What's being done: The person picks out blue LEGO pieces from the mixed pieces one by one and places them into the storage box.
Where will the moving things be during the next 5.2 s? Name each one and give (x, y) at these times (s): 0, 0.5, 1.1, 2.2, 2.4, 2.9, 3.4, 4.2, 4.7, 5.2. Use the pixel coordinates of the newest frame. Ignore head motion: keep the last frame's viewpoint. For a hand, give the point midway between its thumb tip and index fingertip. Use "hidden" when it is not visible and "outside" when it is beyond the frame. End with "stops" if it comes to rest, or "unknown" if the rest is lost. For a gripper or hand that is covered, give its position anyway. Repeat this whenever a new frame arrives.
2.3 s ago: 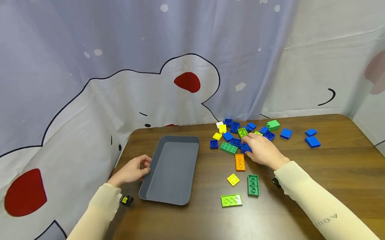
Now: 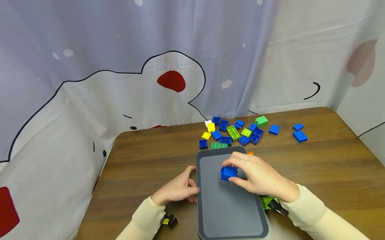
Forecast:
blue LEGO brick: (229, 173) (229, 192) stops
blue LEGO brick: (300, 137) (300, 137) (300, 137) (297, 137) (297, 138) (294, 139) (271, 140) (237, 167) (232, 172) (230, 176)
right hand: (222, 173) (220, 174) (238, 153) (290, 138) (290, 139) (290, 141) (267, 144) (235, 170) (230, 176) (225, 176)

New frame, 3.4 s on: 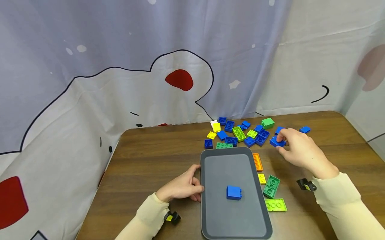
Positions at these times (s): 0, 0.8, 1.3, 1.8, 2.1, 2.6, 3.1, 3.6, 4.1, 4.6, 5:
blue LEGO brick: (277, 141) (242, 168) (236, 173) (235, 176) (234, 181) stops
small blue LEGO brick: (305, 130) (305, 130) (305, 130) (305, 130) (305, 130) (305, 130) (305, 130) (305, 130) (303, 133) (288, 135) (264, 144)
right hand: (273, 145) (240, 171) (235, 176) (230, 176) (229, 172) (249, 158) (282, 135) (300, 132) (296, 133) (281, 135) (258, 146)

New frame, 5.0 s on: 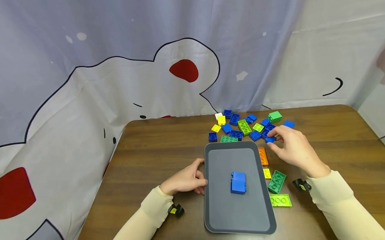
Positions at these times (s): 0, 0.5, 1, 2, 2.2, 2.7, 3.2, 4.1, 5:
small blue LEGO brick: (271, 139) (254, 157) (251, 168) (254, 182) stops
blue LEGO brick: (289, 125) (289, 125) (289, 125) (289, 125) (289, 125) (289, 125) (289, 125) hidden (287, 133)
right hand: (265, 141) (248, 158) (245, 169) (241, 173) (241, 172) (244, 168) (250, 160) (272, 135) (279, 135)

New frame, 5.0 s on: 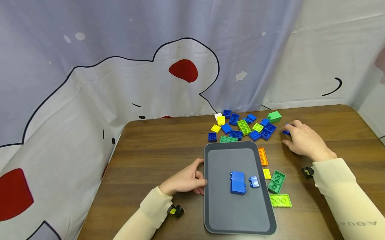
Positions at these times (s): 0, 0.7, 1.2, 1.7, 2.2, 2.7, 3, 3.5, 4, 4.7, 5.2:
blue LEGO brick: (287, 133) (289, 142) (286, 144) (275, 146) (260, 157) (257, 180) (258, 193) (256, 206) (249, 211) stops
right hand: (279, 135) (284, 143) (281, 145) (268, 147) (253, 158) (249, 181) (250, 194) (247, 207) (248, 187) (258, 147) (264, 139)

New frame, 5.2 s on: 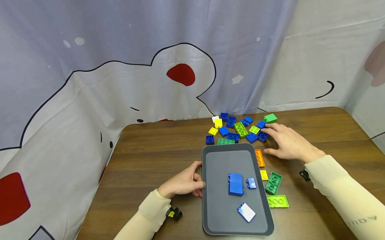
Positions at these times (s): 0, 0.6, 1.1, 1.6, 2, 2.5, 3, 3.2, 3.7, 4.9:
blue LEGO brick: hidden (268, 131) (278, 144) (274, 149) (261, 162) (246, 189) (236, 209) (232, 212) (217, 215) (217, 215)
right hand: (260, 140) (265, 139) (274, 145) (269, 150) (256, 164) (241, 192) (231, 212) (228, 215) (223, 206) (255, 147)

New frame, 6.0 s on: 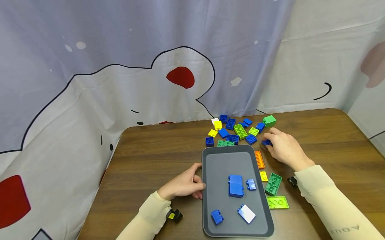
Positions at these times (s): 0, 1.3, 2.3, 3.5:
blue square LEGO brick: (266, 143) (265, 171) (260, 207) (249, 194)
right hand: (261, 143) (256, 170) (250, 207) (254, 175)

